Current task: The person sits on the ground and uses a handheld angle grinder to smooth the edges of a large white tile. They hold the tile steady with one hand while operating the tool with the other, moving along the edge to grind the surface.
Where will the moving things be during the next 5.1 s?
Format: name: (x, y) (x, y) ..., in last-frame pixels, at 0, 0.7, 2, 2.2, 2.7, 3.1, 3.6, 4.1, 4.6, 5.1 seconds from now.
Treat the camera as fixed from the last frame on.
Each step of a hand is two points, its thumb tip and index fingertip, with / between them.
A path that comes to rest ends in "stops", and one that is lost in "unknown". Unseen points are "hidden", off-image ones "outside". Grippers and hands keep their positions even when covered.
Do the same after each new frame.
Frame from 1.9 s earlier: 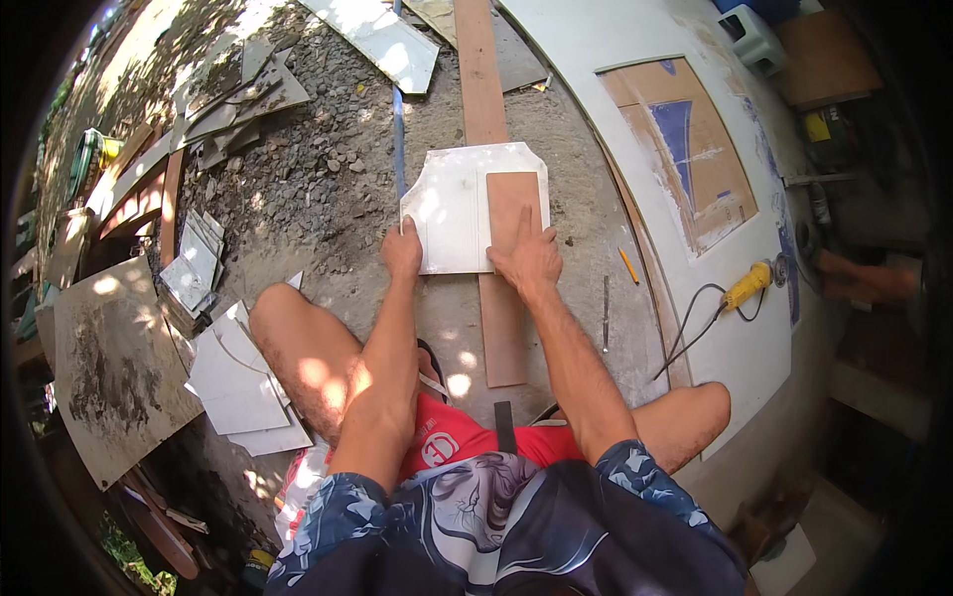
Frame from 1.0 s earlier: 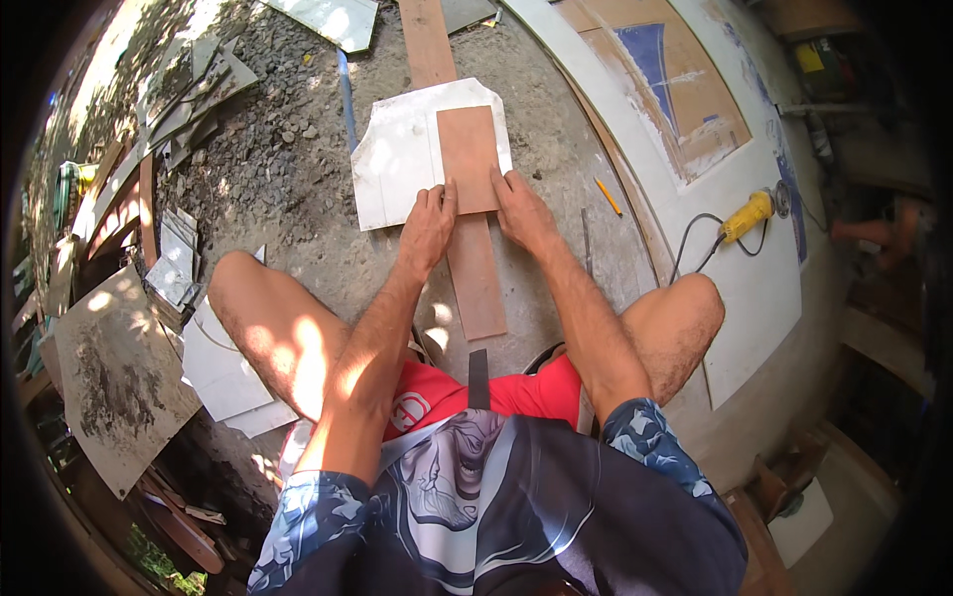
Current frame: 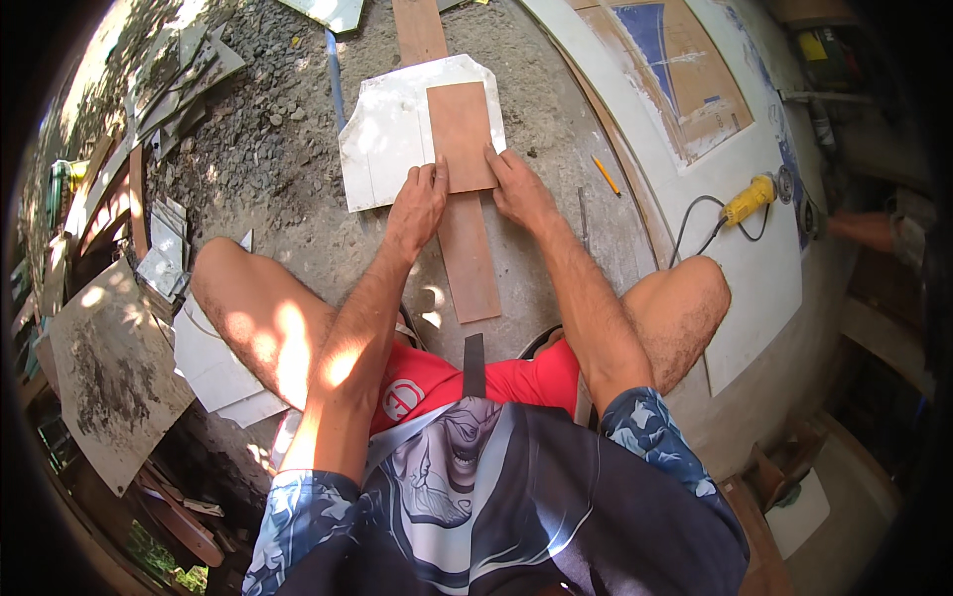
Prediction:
left hand: (432, 193)/(438, 154) (431, 194)/(439, 155) (432, 193)/(440, 155) (432, 194)/(440, 156) (428, 199)/(438, 156) (432, 193)/(439, 156) (432, 192)/(439, 156) (438, 194)/(443, 156) (440, 194)/(444, 158) (459, 202)/(444, 163)
right hand: (499, 191)/(487, 147) (500, 188)/(486, 146) (501, 187)/(487, 146) (500, 188)/(487, 146) (500, 189)/(485, 145) (497, 191)/(486, 146) (500, 188)/(486, 146) (503, 187)/(493, 144) (490, 145)/(520, 129) (482, 150)/(506, 152)

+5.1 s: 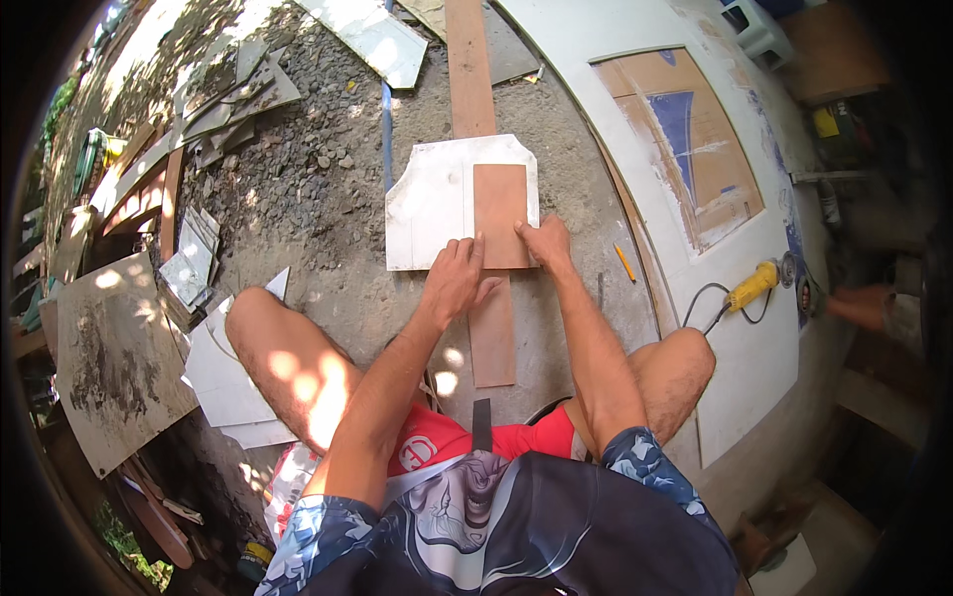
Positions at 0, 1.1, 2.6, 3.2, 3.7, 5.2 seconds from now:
small brown rectangular board: (502, 215) (494, 216) (478, 223) (481, 225) stops
thin metal scribing tool: (602, 297) (602, 297) (597, 303) (529, 256) (523, 190) (541, 318)
left hand: (489, 274)/(479, 235) (394, 207)/(380, 219) (475, 275)/(478, 193) (477, 276)/(483, 192) (469, 278)/(483, 196) (479, 280)/(484, 198)
right hand: (514, 225)/(535, 228) (510, 227)/(530, 231) (582, 316)/(594, 319) (510, 278)/(516, 282) (505, 218)/(507, 221) (524, 334)/(527, 337)

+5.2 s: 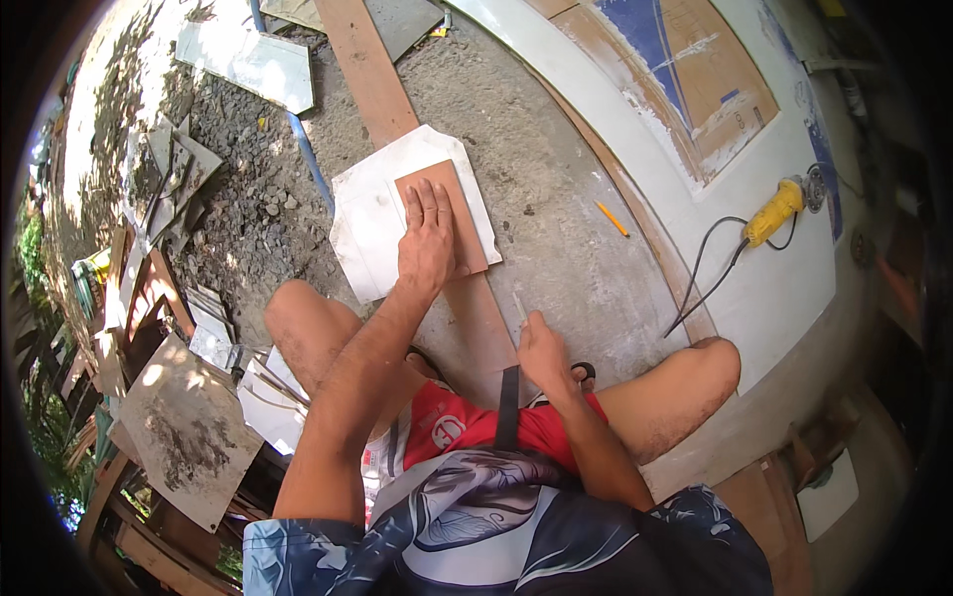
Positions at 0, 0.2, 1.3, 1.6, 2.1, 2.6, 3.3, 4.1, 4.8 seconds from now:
thin metal scribing tool: (521, 308) (499, 278) (493, 261) (471, 170) (476, 144) (436, 173) (485, 148) (427, 171) (479, 136)
left hand: (459, 268)/(436, 185) (458, 269)/(434, 182) (458, 264)/(435, 182) (448, 231)/(443, 180) (456, 226)/(449, 185) (464, 235)/(457, 192) stops
right hand: (517, 311)/(523, 310) (505, 294)/(512, 295) (494, 277)/(500, 278) (473, 196)/(481, 202) (494, 151)/(505, 151) (456, 167)/(466, 162) (510, 144)/(511, 143) (461, 164)/(460, 160) (503, 133)/(504, 130)

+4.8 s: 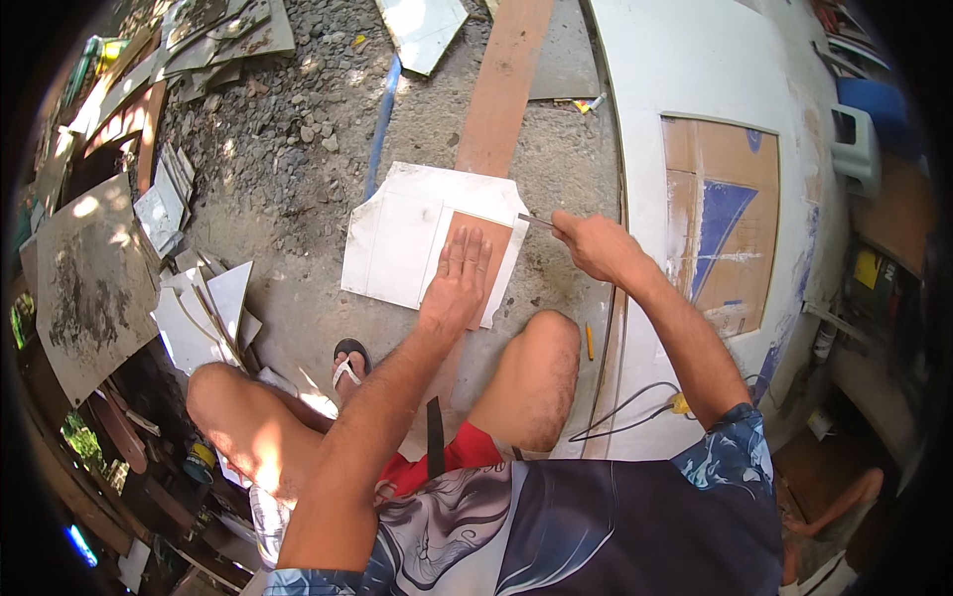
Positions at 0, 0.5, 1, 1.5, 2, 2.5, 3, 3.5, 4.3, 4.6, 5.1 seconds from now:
small brown rectangular board: (472, 268) (483, 263) (490, 262) (495, 264) (498, 264) (496, 272) (488, 266) (488, 267) (486, 262) (483, 265) (490, 259)
thin metal scribing tool: (541, 222) (453, 208) (450, 216) (428, 274) (427, 274) (419, 301) (413, 306) (411, 308) (455, 204) stops
left hand: (468, 281)/(483, 243) (497, 281)/(506, 240) (505, 283)/(515, 235) (504, 285)/(509, 257) (504, 290)/(510, 266) (497, 299)/(499, 280) (499, 303)/(501, 288) (497, 307)/(502, 288) (501, 278)/(507, 234) (498, 277)/(507, 235) unknown
right hand: (563, 237)/(563, 232) (479, 184)/(482, 181) (474, 191)/(480, 194) (461, 242)/(460, 250) (456, 251)/(462, 252) (453, 266)/(453, 274) (443, 278)/(445, 287) (443, 280)/(441, 289) (477, 179)/(479, 177) (480, 181)/(482, 182) (478, 186)/(480, 185)

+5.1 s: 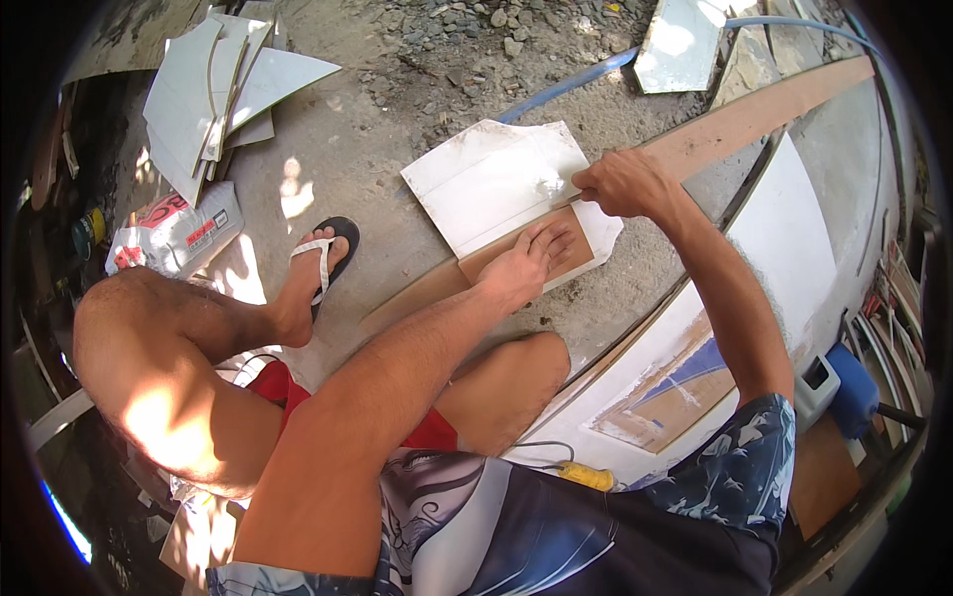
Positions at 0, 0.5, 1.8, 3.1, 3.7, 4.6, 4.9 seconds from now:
white tile with notched corners: (509, 201) (509, 201) (509, 201) (523, 207) outside (202, 101) (192, 100)
small brown rectangular board: (530, 253) (534, 251) (542, 250) (541, 320) (568, 332) (551, 331) (552, 322)
thin metal scribing tool: (567, 197) hidden (616, 308) stops
right hand: (589, 197)/(590, 198) (473, 252)/(466, 256) (547, 300)/(587, 292) (494, 322)/(528, 326) (518, 315)/(565, 335) (502, 303)/(550, 338) (499, 296)/(551, 332)

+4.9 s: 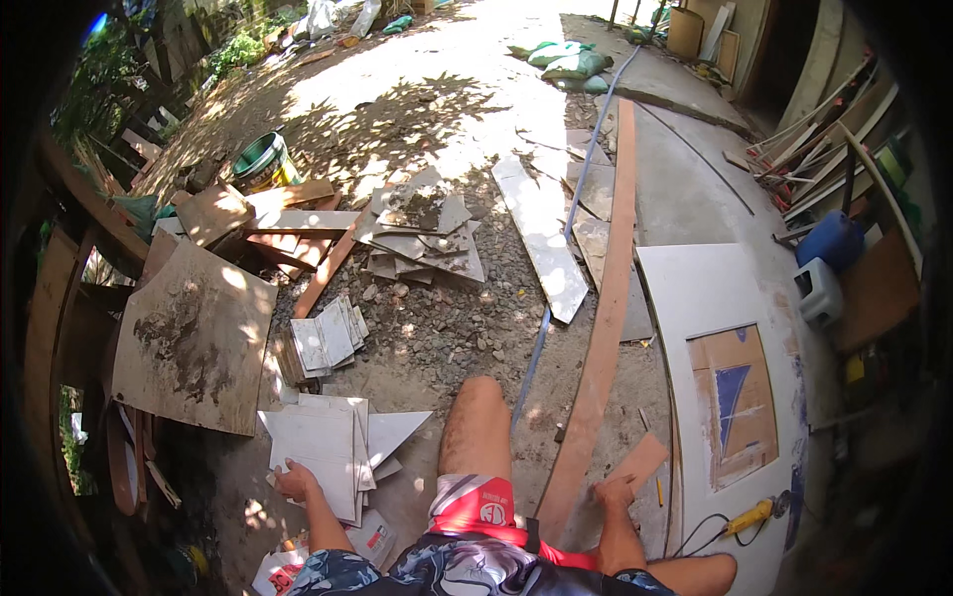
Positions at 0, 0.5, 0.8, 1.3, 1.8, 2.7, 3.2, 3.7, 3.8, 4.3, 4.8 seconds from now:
left hand: (285, 460)/(278, 469) (379, 409)/(367, 400) (429, 394)/(422, 383) (594, 425)/(593, 411) (553, 480)/(548, 467) (550, 481)/(543, 468) (551, 482)/(543, 470) (555, 486)/(547, 475) (554, 485)/(547, 475) (560, 487)/(554, 477) (577, 481)/(570, 470)
right hand: (592, 485)/(640, 476) (593, 481)/(632, 470) (620, 449)/(633, 447) (685, 464)/(699, 442) (653, 497)/(663, 478) (637, 497)/(646, 485) (632, 503)/(643, 486) (638, 507)/(648, 492) (637, 509)/(647, 485) (643, 510)/(650, 485) (647, 506)/(653, 479)

